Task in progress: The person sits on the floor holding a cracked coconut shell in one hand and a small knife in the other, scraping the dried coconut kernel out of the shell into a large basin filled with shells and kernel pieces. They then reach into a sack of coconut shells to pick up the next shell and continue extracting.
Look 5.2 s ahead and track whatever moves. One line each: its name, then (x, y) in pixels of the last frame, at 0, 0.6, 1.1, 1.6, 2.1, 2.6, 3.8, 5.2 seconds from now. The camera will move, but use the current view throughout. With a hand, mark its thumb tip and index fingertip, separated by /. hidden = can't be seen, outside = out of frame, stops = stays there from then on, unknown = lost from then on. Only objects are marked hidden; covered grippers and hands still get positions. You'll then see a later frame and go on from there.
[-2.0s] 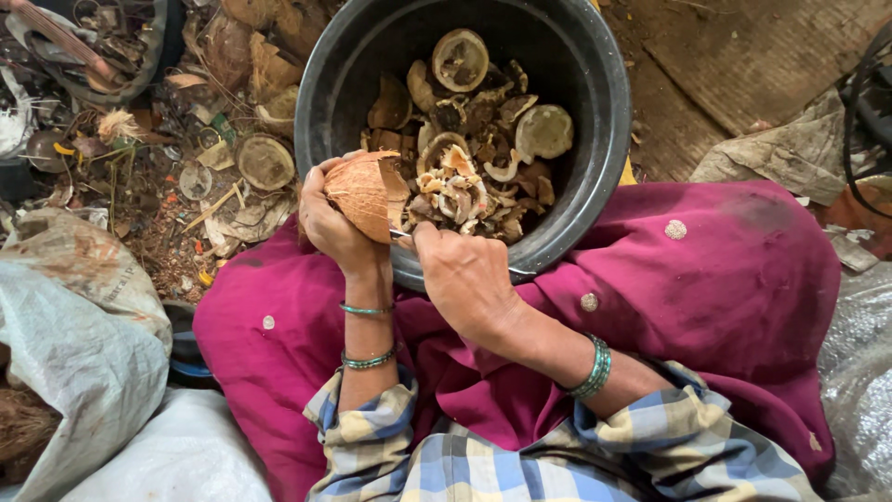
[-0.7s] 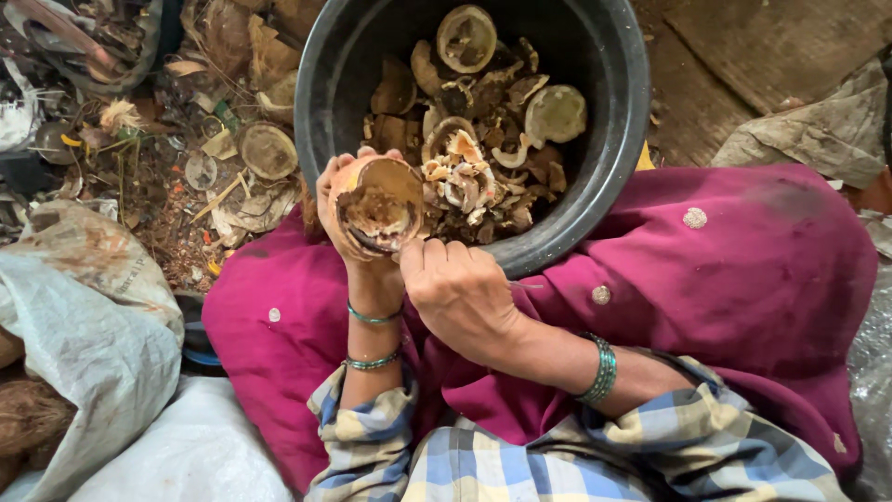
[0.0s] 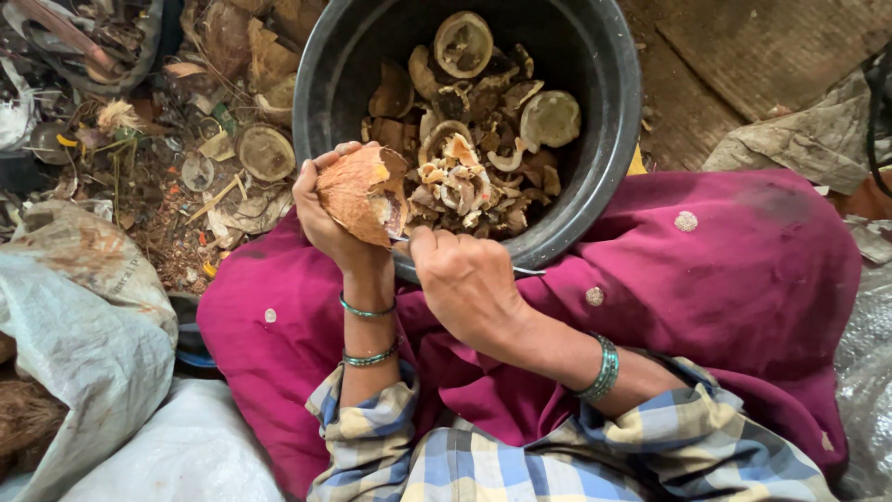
cracked brown coconut shell: (362, 192) (377, 209) (368, 210) (368, 205) (358, 198) (364, 209) (349, 180) (380, 195)
small metal knife: (401, 238) (389, 242) (398, 251) (401, 249) (401, 237) (395, 252) (389, 222) (402, 238)
left hand: (305, 174)/(334, 158) (311, 162)/(343, 169) (315, 171)/(334, 176) (310, 175)/(335, 170) (295, 181)/(329, 169) (311, 166)/(333, 170) (288, 163)/(314, 150) (335, 148)/(363, 151)
right hand: (425, 249)/(430, 249) (431, 247)/(424, 230) (448, 265)/(435, 236) (432, 262)/(424, 244) (430, 254)/(425, 240) (448, 263)/(432, 242) (434, 244)/(428, 237) (437, 263)/(441, 245)

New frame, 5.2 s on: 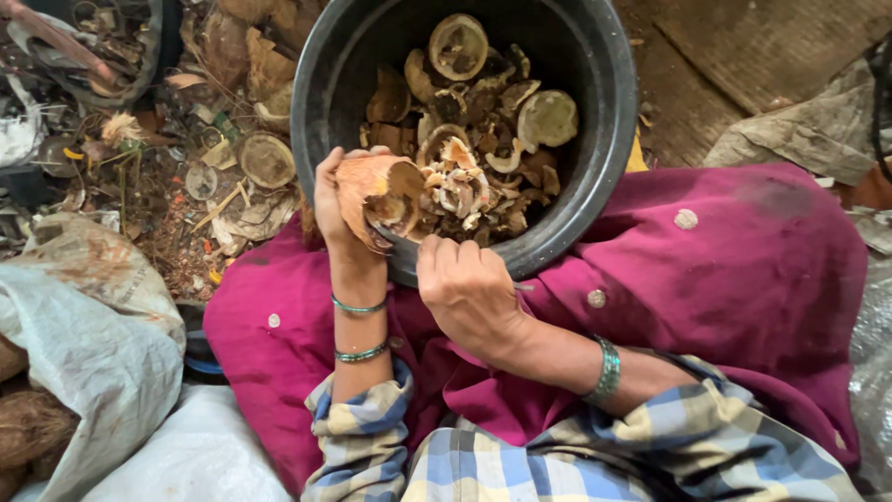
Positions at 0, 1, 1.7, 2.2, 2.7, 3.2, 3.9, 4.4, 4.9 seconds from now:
cracked brown coconut shell: (379, 199) (387, 202) (379, 181) (391, 203) (385, 186) (367, 186) (359, 171) (371, 179) (396, 190)
small metal knife: (401, 243) (424, 237) (420, 221) (421, 239) (402, 217) (401, 221) (413, 187) (434, 178) (424, 178)
left hand: (333, 154)/(361, 156) (336, 154)/(364, 158) (329, 152)/(355, 141) (343, 148)/(369, 157) (329, 159)/(353, 150) (302, 166)/(331, 155) (277, 166)/(329, 150) (320, 140)/(342, 139) (348, 132)/(388, 141)
right hand: (437, 266)/(440, 249) (467, 255)/(464, 244) (451, 239)/(444, 215) (460, 248)/(450, 227) (442, 235)/(432, 216) (436, 233)/(438, 233) (442, 208)/(436, 203) (465, 190)/(473, 179) (463, 206)/(430, 170)

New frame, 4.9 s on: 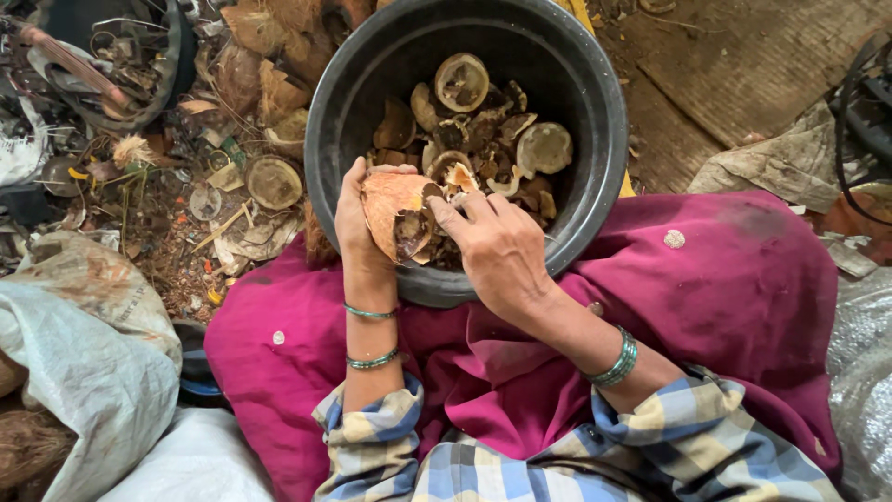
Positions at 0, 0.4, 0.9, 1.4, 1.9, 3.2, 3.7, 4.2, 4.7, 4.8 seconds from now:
cracked brown coconut shell: (400, 215) (399, 213) (402, 213) (385, 200) (401, 217) (404, 216) (410, 224) (412, 224) (418, 227) (421, 226)
small metal knife: (431, 204) (437, 201) (447, 207) (422, 232) (442, 213) (445, 207) (453, 216) (459, 214) (469, 218) (469, 216)
left hand: (356, 160)/(394, 169) (359, 161)/(390, 170) (365, 158)/(397, 171) (332, 156)/(370, 156) (360, 159)/(391, 174) (347, 160)/(398, 164) (368, 156)/(399, 186) (361, 156)/(402, 181) (367, 158)/(416, 185) (369, 158)/(421, 180)
right hand: (466, 229)/(436, 196) (473, 229)/(446, 195) (470, 227)/(463, 215) (462, 243)/(460, 241) (470, 232)/(465, 217) (482, 229)/(480, 229) (481, 231)/(479, 231) (485, 221)/(480, 220) (476, 222)/(483, 222) (474, 220)/(479, 217)

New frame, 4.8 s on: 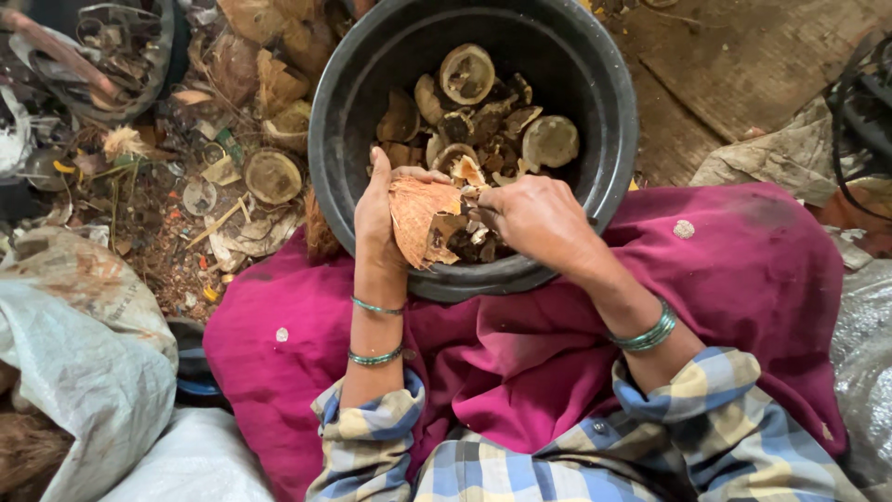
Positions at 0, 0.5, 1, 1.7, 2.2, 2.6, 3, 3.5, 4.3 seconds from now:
cracked brown coconut shell: (424, 220) (431, 164) (397, 202) (371, 198) (399, 219) (413, 222) (394, 206) (386, 222) (392, 211)
small metal knife: (474, 209) (458, 181) (458, 194) (421, 228) (441, 258) (436, 275) (424, 256) (422, 265) (419, 249)
left hand: (371, 151)/(424, 174) (371, 147)/(414, 135) (349, 156)/(387, 151) (321, 156)/(373, 146) (362, 158)/(383, 169) (377, 158)/(395, 176) (351, 157)/(373, 165) (342, 162)/(371, 169) (341, 165)/(395, 164)
right hand: (479, 213)/(484, 211) (481, 195)/(489, 197) (479, 207)/(481, 194) (450, 243)/(449, 229) (476, 261)/(472, 260) (472, 280)/(473, 275) (457, 265)/(456, 261) (452, 270)/(460, 271) (434, 259)/(455, 258)

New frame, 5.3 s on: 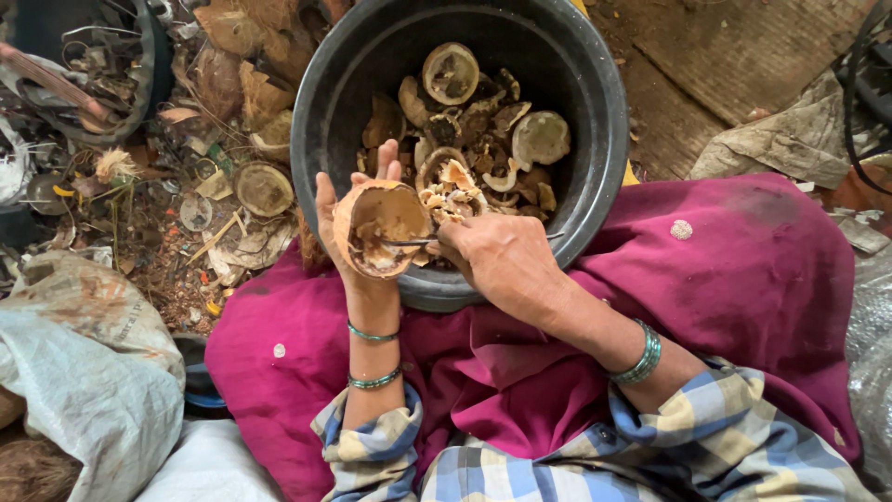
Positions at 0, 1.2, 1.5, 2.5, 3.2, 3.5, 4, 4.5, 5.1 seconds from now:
cracked brown coconut shell: (382, 227) (395, 227) (393, 230) (368, 209) (386, 248) (391, 248) (391, 252) (394, 246) (367, 218)
small metal knife: (418, 243) (425, 245) (425, 280) (401, 250) (415, 292) (417, 293) (416, 294) (414, 294) (398, 262)
left hand: (320, 177)/(374, 162) (356, 182)/(377, 175) (359, 190)/(380, 179) (324, 188)/(339, 173) (349, 194)/(372, 205) (358, 195)/(382, 208) (355, 200)/(382, 213) (361, 195)/(381, 204) (322, 182)/(346, 175)
right hand: (435, 252)/(454, 244) (445, 250)/(455, 249) (437, 279)/(460, 281) (421, 258)/(437, 263) (443, 298)/(440, 291) (445, 298)/(448, 292) (449, 303)/(453, 297) (450, 305)/(450, 301) (431, 271)/(430, 269)

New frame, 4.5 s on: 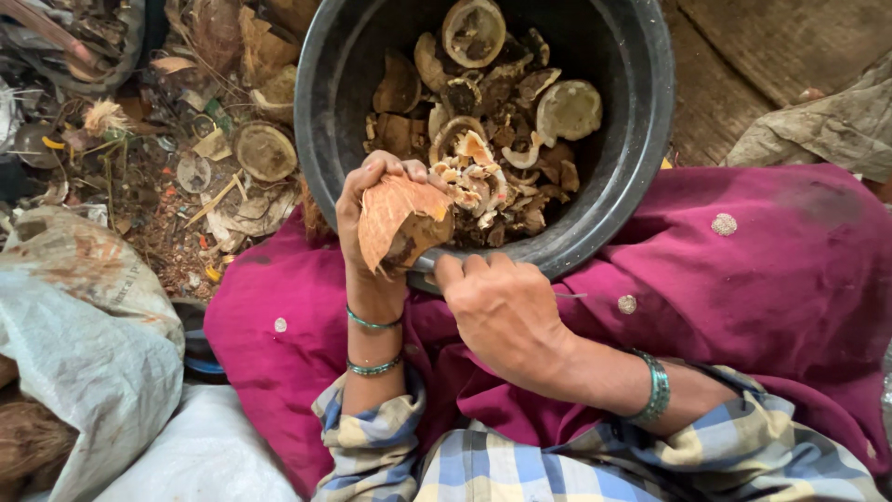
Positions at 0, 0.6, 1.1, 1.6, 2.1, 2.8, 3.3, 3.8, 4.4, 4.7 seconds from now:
cracked brown coconut shell: (404, 222) (376, 189) (364, 194) (390, 216) (412, 222) (387, 197) (389, 215) (420, 226) (396, 198) (382, 186)
small metal knife: (424, 273) (408, 238) (418, 222) (432, 260) (429, 274) (417, 251) (433, 245) (439, 272) (423, 248) (425, 233)
left hand: (371, 164)/(393, 175) (328, 147)/(354, 141) (319, 156)/(341, 149) (339, 152)/(377, 163) (393, 162)/(409, 175) (351, 149)/(377, 149) (354, 155)/(375, 162) (398, 154)/(423, 181) (352, 143)/(387, 151) (336, 142)/(359, 141)
right hand: (461, 286)/(461, 282) (442, 250)/(441, 247) (457, 238)/(458, 235) (474, 268)/(466, 262) (466, 292)/(465, 282) (452, 268)/(456, 266) (473, 252)/(471, 250) (469, 282)/(474, 278) (451, 258)/(455, 260) (459, 243)/(461, 243)

